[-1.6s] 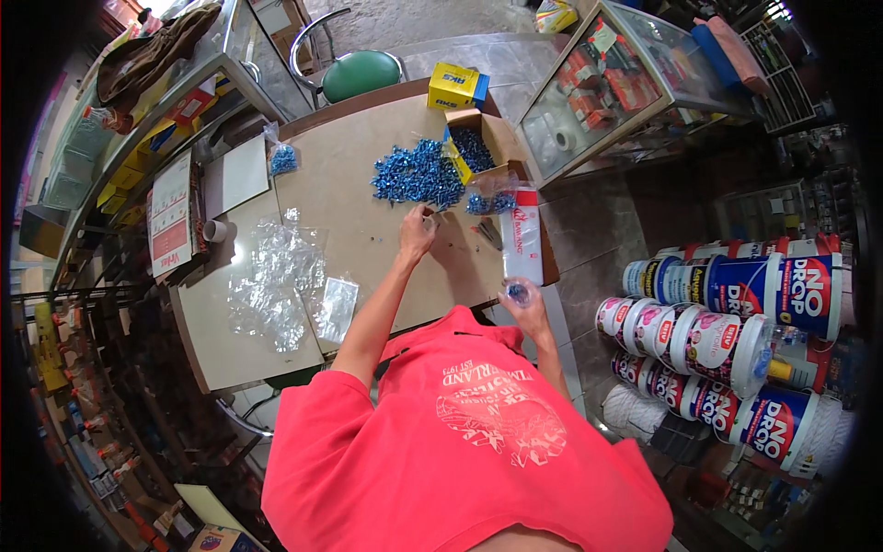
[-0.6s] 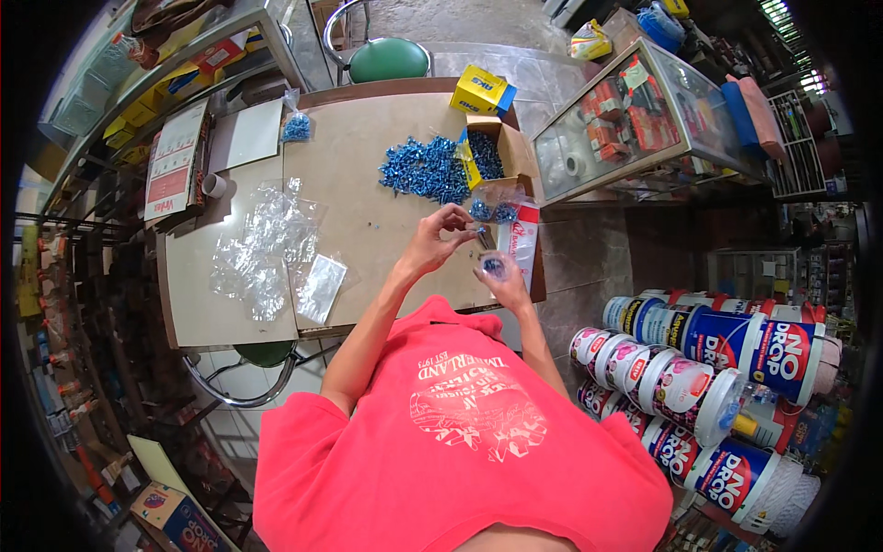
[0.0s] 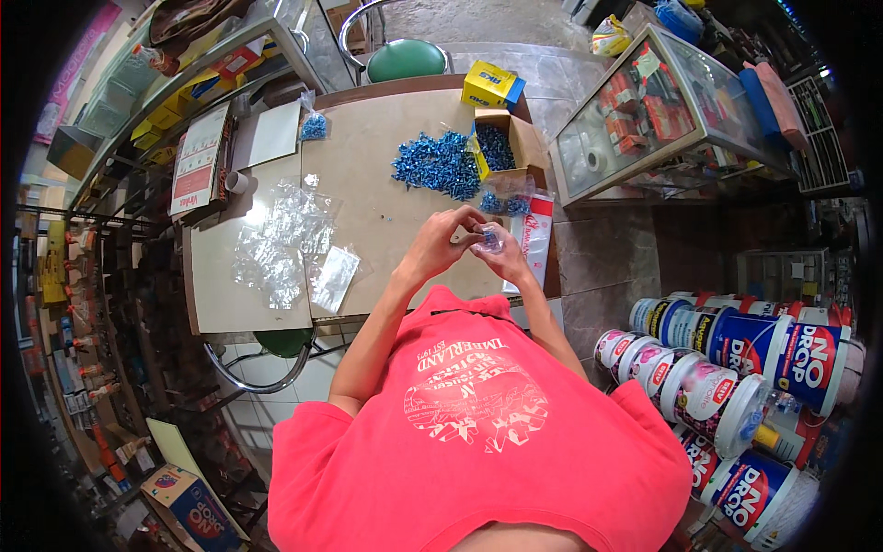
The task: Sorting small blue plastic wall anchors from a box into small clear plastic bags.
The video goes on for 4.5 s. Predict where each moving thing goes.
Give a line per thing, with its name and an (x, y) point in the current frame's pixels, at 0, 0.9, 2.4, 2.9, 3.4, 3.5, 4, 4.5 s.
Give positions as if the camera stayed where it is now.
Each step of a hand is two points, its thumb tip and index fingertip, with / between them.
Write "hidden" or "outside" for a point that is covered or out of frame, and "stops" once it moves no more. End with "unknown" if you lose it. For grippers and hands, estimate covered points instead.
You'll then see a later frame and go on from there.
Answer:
small clear plastic bag of blue anchors: (490, 239) (526, 265) (499, 244) (489, 245) (513, 264) (519, 268) (543, 267) (521, 247)
left hand: (482, 240)/(482, 222) (454, 208)/(448, 199) (494, 235)/(495, 218) (486, 239)/(489, 227) (457, 208)/(450, 199) (457, 209)/(451, 199) (459, 205)/(454, 193) (475, 194)/(464, 182)
right hand: (472, 250)/(474, 231) (511, 269)/(517, 258) (485, 254)/(490, 239) (472, 253)/(480, 237) (497, 267)/(503, 256) (503, 269)/(511, 258) (528, 269)/(535, 258) (509, 253)/(513, 241)

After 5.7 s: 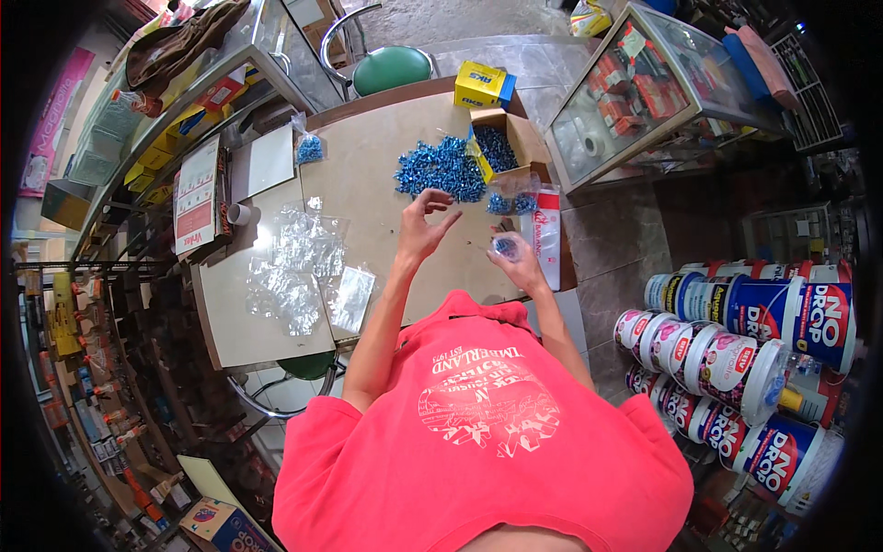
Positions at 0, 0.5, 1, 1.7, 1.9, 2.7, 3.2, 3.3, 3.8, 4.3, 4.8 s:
small clear plastic bag of blue anchors: (505, 247) (539, 295) (541, 277) (498, 242) (495, 241) (531, 260) (550, 252) (548, 249) (535, 247) (512, 246) (515, 240)
left hand: (462, 214)/(452, 199) (450, 212)/(448, 205) (445, 212)/(446, 205) (488, 244)/(489, 227) (485, 245)/(487, 227) (434, 215)/(425, 207) (415, 205)/(406, 198) (412, 206)/(405, 199) (424, 202)/(418, 195) (503, 246)/(506, 233) (486, 231)/(482, 214)
right hand: (492, 255)/(495, 243) (523, 297)/(529, 288) (526, 281)/(531, 272) (480, 251)/(485, 238) (478, 252)/(483, 239) (515, 266)/(520, 256) (533, 260)/(537, 252) (532, 254)/(536, 247) (521, 253)/(525, 245) (494, 256)/(498, 238) (498, 246)/(493, 232)

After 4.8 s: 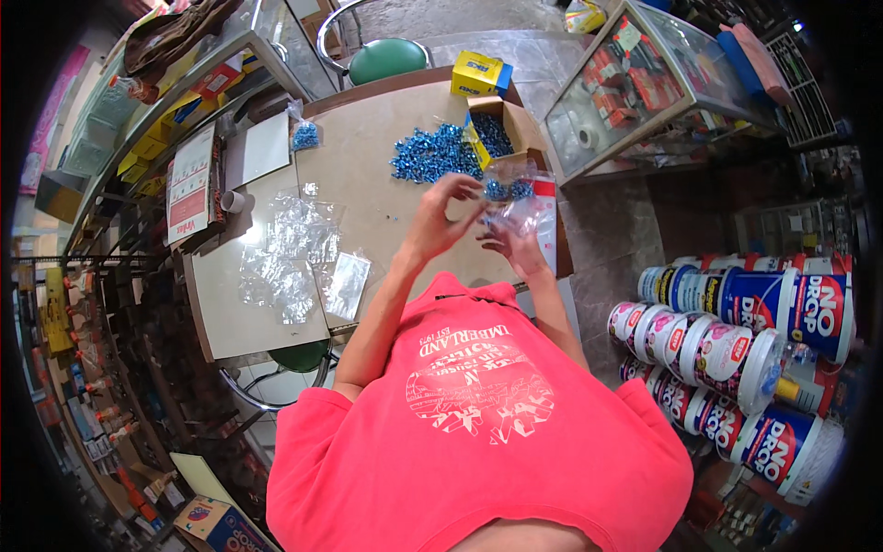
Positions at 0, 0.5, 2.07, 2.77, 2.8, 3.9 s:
small clear plastic bag of blue anchors: (512, 219) (549, 217) (509, 215) (502, 228) (503, 228) (513, 214)
left hand: (484, 207)/(480, 190) (429, 200)/(421, 193) (453, 191)/(448, 180) (488, 207)/(480, 194) (474, 199)/(465, 188) (425, 207)/(420, 202)
right hand: (495, 225)/(489, 212) (549, 214)/(529, 205) (488, 225)/(495, 214) (482, 238)/(487, 226) (483, 237)/(488, 226) (494, 221)/(497, 215)

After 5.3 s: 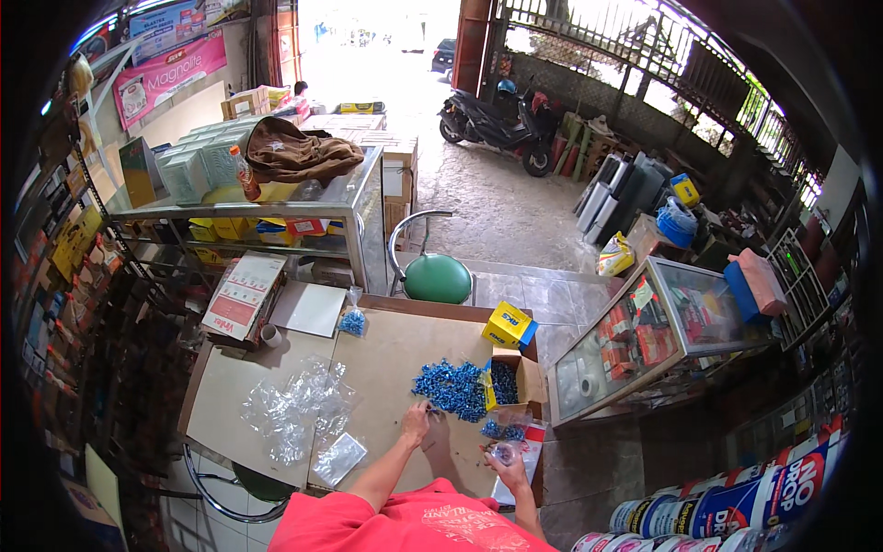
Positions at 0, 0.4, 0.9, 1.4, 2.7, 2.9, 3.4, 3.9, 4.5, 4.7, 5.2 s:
small clear plastic bag of blue anchors: (504, 453) (503, 460) (485, 448) (482, 456) (491, 458) (488, 459) (489, 462) (504, 470) (520, 457) (518, 455) (503, 452)
left hand: (426, 414)/(428, 408) (418, 416)/(417, 409) (469, 431)/(467, 424) (475, 439)/(471, 429) (445, 418)/(442, 410) (476, 435)/(475, 421) (493, 459)/(497, 444) (447, 422)/(443, 410) (436, 410)/(436, 403) (435, 410)/(435, 405) (478, 416)/(473, 404)
right hand: (487, 457)/(491, 451) (486, 463)/(490, 456) (468, 454)/(476, 444) (466, 460)/(473, 453) (478, 461)/(484, 455) (474, 463)/(481, 455) (473, 467)/(479, 456) (489, 473)/(494, 465) (508, 461)/(510, 456) (506, 459)/(509, 453) (488, 456)/(492, 448)

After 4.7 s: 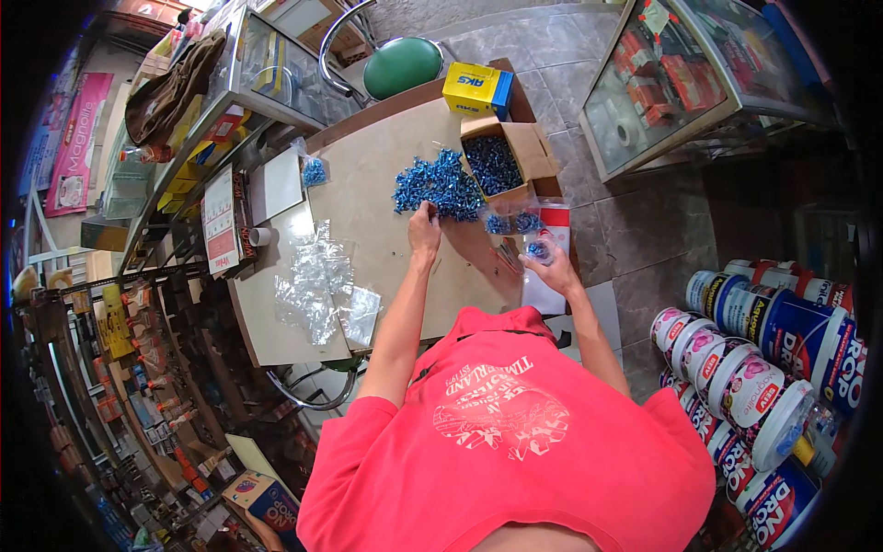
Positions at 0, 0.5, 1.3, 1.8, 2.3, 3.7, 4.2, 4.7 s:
small clear plastic bag of blue anchors: (538, 250) (516, 252) (443, 280) (420, 279) (441, 266) (478, 264) (511, 244) (560, 269)
left hand: (435, 215)/(432, 209) (457, 222)/(446, 209) (428, 300)/(423, 277) (422, 281)/(421, 275) (445, 263)/(441, 257) (481, 260)/(475, 251) (488, 238)/(481, 214) (454, 217)/(454, 210)
right hand: (523, 259)/(527, 248) (498, 262)/(502, 249) (446, 282)/(452, 263) (488, 331)/(493, 325) (512, 329)/(513, 333) (506, 295)/(513, 275) (498, 258)/(505, 241) (542, 276)/(548, 266)

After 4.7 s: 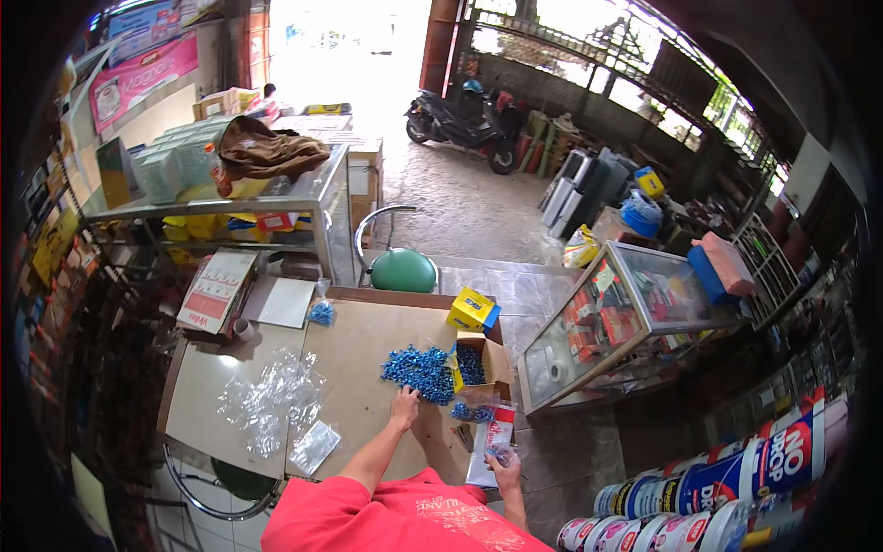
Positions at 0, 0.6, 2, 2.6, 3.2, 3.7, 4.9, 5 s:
small clear plastic bag of blue anchors: (502, 453) (491, 469) (466, 464) (475, 453) (475, 454) (476, 468) (470, 458) (470, 459)
left hand: (416, 403)/(418, 398) (406, 399)/(411, 394) (456, 427)/(460, 422) (471, 448)/(478, 441) (474, 449)/(475, 442) (416, 407)/(412, 400) (464, 437)/(467, 427) (472, 447)/(476, 438)
right hand: (487, 457)/(492, 451) (479, 467)/(482, 463) (454, 463)/(458, 459) (458, 451)/(466, 445) (456, 453)/(465, 445) (459, 470)/(469, 461) (456, 459)/(464, 453) (454, 457)/(463, 450)

